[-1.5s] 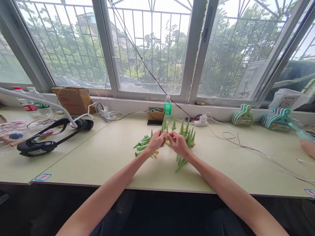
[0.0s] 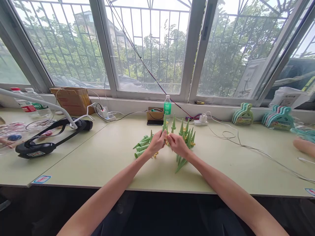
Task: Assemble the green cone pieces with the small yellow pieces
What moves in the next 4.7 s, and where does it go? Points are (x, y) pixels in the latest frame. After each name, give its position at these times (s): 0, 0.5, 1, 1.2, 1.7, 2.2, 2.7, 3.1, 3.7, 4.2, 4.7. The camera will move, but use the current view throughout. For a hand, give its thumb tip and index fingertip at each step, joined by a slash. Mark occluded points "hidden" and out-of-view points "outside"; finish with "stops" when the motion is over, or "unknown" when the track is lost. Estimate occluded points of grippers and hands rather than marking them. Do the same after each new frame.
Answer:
green plastic cone: (164, 127) (164, 127) (164, 128) (164, 128) (163, 128) (164, 129) (166, 141) (156, 145) stops
small yellow piece: (167, 136) (167, 135) (167, 136) (167, 136) (167, 137) (168, 136) (169, 133) (169, 136) (165, 138) (164, 140) (162, 141)
left hand: (168, 130)/(165, 137) (169, 131)/(165, 137) (168, 131)/(165, 138) (168, 132)/(166, 138) (167, 132)/(165, 138) (168, 132)/(166, 138) (171, 138)/(172, 142) (149, 120)/(149, 123) (150, 124)/(154, 119) (149, 122)/(152, 119) (151, 117)/(150, 118)
right hand: (167, 136)/(170, 143) (168, 135)/(172, 144) (168, 137)/(171, 143) (168, 136)/(173, 144) (168, 137)/(170, 142) (168, 135)/(172, 143) (170, 133)/(171, 138) (169, 135)/(173, 141) (167, 139)/(167, 142) (166, 141)/(166, 146) (165, 142)/(166, 148)

